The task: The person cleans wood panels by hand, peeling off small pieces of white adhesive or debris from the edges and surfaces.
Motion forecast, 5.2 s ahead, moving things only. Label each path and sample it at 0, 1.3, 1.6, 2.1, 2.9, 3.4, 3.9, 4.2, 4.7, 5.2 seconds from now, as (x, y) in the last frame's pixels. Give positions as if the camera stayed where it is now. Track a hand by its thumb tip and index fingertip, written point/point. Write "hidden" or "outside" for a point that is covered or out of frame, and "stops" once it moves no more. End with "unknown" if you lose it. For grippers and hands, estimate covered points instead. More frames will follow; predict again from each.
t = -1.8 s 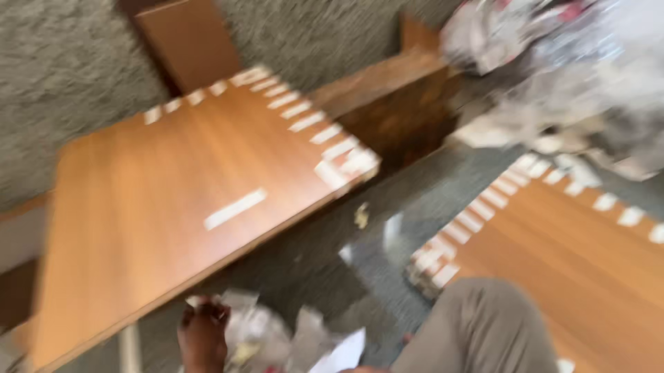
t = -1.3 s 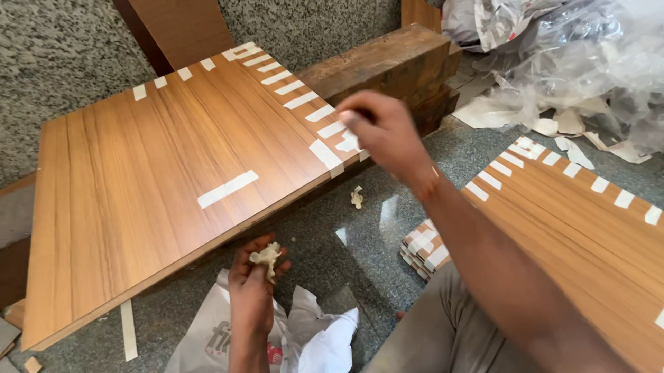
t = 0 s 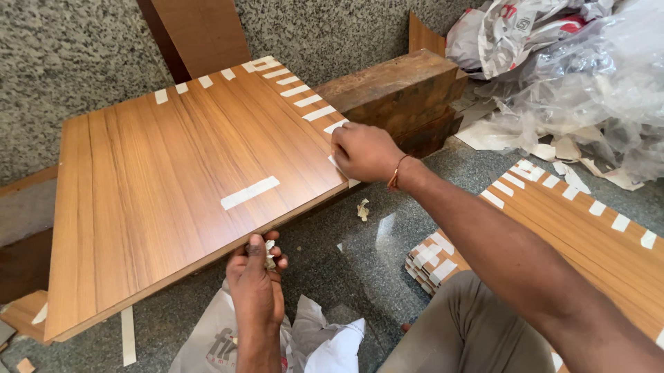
wood panel with taped edges: (197, 181) (197, 181) (197, 181) (197, 181) (197, 181) (219, 164) (224, 161) (229, 157) (236, 163) (263, 164)
crumpled wad of masking tape: (270, 254) (330, 266) (328, 271) (333, 267) (287, 272) hidden hidden hidden hidden (325, 261)
white tape strip: (334, 162) (361, 255) (362, 256) (363, 260) hidden hidden hidden hidden hidden hidden
left hand: (254, 237)/(263, 230) (351, 263)/(346, 251) (343, 257)/(342, 264) (352, 265)/(351, 255) (304, 264)/(290, 240) (275, 242)/(257, 204) (268, 241)/(260, 199) (266, 240)/(257, 197) (266, 242)/(257, 199) (348, 246)/(345, 226)
right hand: (338, 151)/(342, 153) (392, 206)/(357, 222) (394, 207)/(357, 218) (389, 206)/(352, 225) (371, 182)/(361, 179) (354, 176)/(345, 171) (354, 176)/(351, 171) (363, 179)/(362, 182) (369, 183)/(370, 191) (406, 205)/(396, 205)

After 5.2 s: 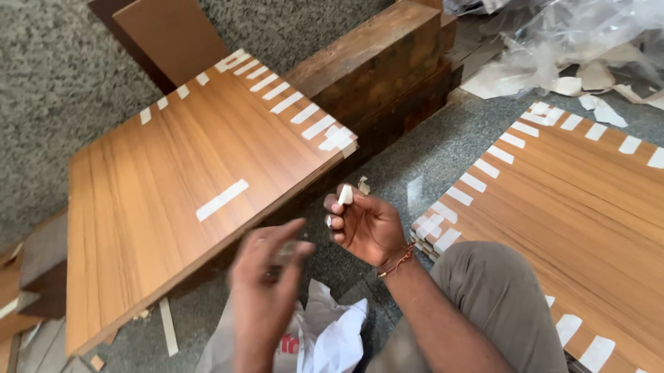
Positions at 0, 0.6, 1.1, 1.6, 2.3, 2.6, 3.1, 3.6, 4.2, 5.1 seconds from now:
wood panel with taped edges: (197, 181) (197, 181) (197, 181) (197, 181) (168, 191) (170, 189) (172, 191) (173, 196) (152, 201) (152, 202)
crumpled wad of masking tape: (276, 265) (290, 270) (269, 268) (188, 252) hidden hidden hidden hidden hidden hidden
small white tape piece: (345, 195) (319, 213) (278, 233) hidden hidden hidden hidden hidden hidden hidden
white tape strip: (334, 139) (334, 139) (334, 139) (334, 139) (326, 143) (322, 145) (334, 125) (364, 143) (344, 155) hidden
left hand: (299, 246)/(293, 227) (311, 260)/(305, 257) (288, 257)/(280, 249) (202, 230)/(188, 237) (234, 233)/(227, 197) (235, 232)/(226, 198) (234, 229)/(230, 196) (236, 228)/(230, 190) (231, 228)/(227, 198) (227, 235)/(219, 204)
right hand: (357, 194)/(344, 197) (334, 208)/(307, 217) (294, 254)/(288, 255) (331, 130)/(326, 127) (319, 154)/(327, 150) (320, 148)/(313, 148) (321, 125)/(326, 130) (361, 138)/(354, 133) (323, 116)/(325, 115) (317, 135)/(318, 135)

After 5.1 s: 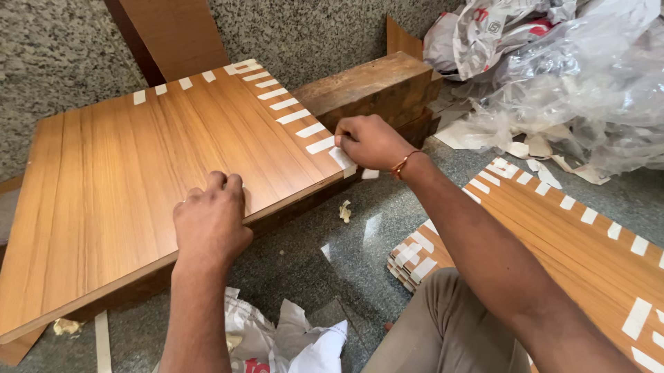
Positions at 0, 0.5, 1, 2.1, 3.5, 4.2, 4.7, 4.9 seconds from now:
wood panel with taped edges: (176, 178) (172, 182) (172, 178) (163, 185) (174, 174) (181, 172) (191, 173) (194, 170)
white tape strip: (340, 159) (338, 160) (339, 159) (336, 182) hidden hidden hidden hidden
white tape strip: (321, 145) (321, 145) (321, 145) (321, 145) (315, 137) (327, 145) (333, 147) (335, 144)
right hand: (339, 146)/(338, 146) (337, 147)/(339, 150) (336, 145)/(345, 145) (341, 193)/(360, 195) (307, 148)/(307, 145) (318, 152)/(315, 148) (323, 132)/(323, 137) (329, 138)/(323, 134)

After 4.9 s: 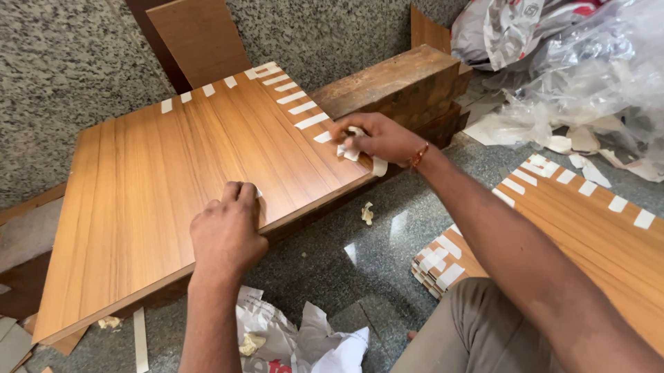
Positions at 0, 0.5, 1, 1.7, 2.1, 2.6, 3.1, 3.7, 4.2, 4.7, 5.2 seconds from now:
crumpled wad of masking tape: hidden hidden hidden hidden hidden hidden hidden hidden (252, 291) (204, 359) (293, 331)
white tape strip: (350, 148) (371, 156) (341, 262) hidden hidden hidden hidden hidden hidden hidden hidden
white tape strip: (324, 137) (324, 137) (324, 137) (323, 126) (325, 129) (320, 135) (325, 135) (293, 274) hidden hidden hidden
left hand: (247, 224)/(247, 203) (251, 225)/(249, 204) (248, 229)/(249, 201) (247, 225)/(246, 203) (245, 226)/(245, 201) (247, 225)/(247, 201) (246, 223)/(247, 201) (256, 222)/(253, 198) (274, 280)/(265, 271) (163, 348)/(187, 332) (251, 313)/(249, 283)
right hand: (342, 144)/(336, 139) (372, 134)/(369, 135) (339, 224)/(348, 229) (315, 139)/(310, 137) (318, 140)/(325, 140) (319, 138)/(314, 138) (319, 133)/(319, 135) (292, 240)/(283, 243) (317, 252)/(263, 280) (309, 266)/(291, 273) (308, 304)/(273, 285)

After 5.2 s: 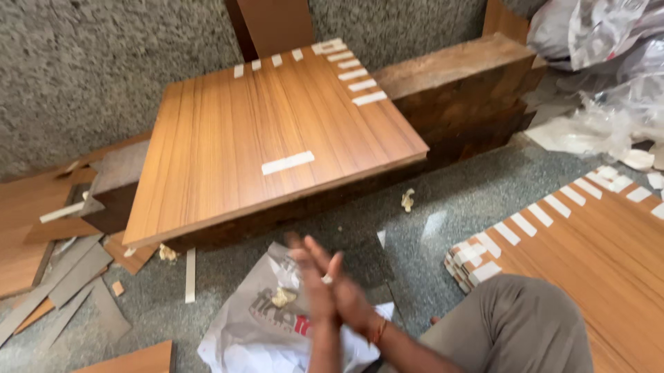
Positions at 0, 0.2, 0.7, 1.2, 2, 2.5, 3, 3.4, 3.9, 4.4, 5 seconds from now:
wood panel with taped edges: (273, 135) (273, 135) (271, 137) (279, 138) (267, 146) (255, 152) (253, 150) (254, 149) (257, 153) (258, 151) (250, 155)
crumpled wad of masking tape: (326, 280) (303, 276) (247, 265) (247, 265) hidden hidden hidden hidden hidden hidden hidden
white tape strip: (369, 98) (369, 98) (369, 98) (369, 98) (369, 98) (369, 98) (268, 216) (276, 211) (270, 239) hidden hidden
left hand: (292, 257)/(292, 235) (224, 242)/(201, 251) (258, 191)/(240, 203) (216, 218)/(187, 210) (101, 259)/(169, 217) (207, 237)/(232, 215) (232, 229)/(252, 214) (235, 229)/(253, 216) (228, 226)/(248, 217) stops
right hand: (343, 257)/(313, 239) (353, 228)/(324, 211) (408, 116)/(393, 126) (379, 197)/(365, 204) (233, 235)/(225, 274) (259, 190)/(268, 185) (260, 193)/(268, 194) (266, 203)/(270, 198) (278, 253)/(275, 251) (293, 270)/(296, 264) (288, 177)/(294, 178)

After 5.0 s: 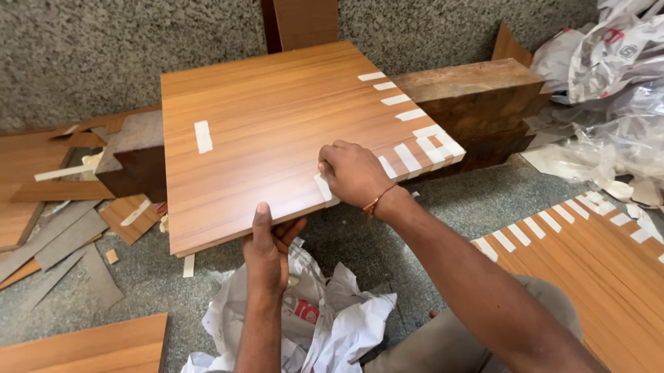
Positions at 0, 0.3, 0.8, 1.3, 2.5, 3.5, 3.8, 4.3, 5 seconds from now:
white tape strip: (324, 188) (322, 187) (326, 186) (321, 223) hidden hidden hidden hidden hidden
white tape strip: (360, 174) (360, 174) (360, 174) (360, 174) (371, 168) (361, 158) (352, 162) (357, 163) (358, 166)
left hand: (261, 207)/(274, 199) (262, 206)/(272, 199) (260, 208)/(270, 202) (252, 209)/(260, 199) (248, 213)/(269, 211) (253, 213)/(258, 203) stops
right hand: (321, 165)/(326, 168) (323, 168)/(327, 169) (322, 174)/(325, 172) (329, 234)/(337, 228) (360, 170)/(354, 135) (348, 163)/(348, 164) (348, 167)/(346, 167) (344, 170)/(346, 166) (344, 172)/(347, 166)

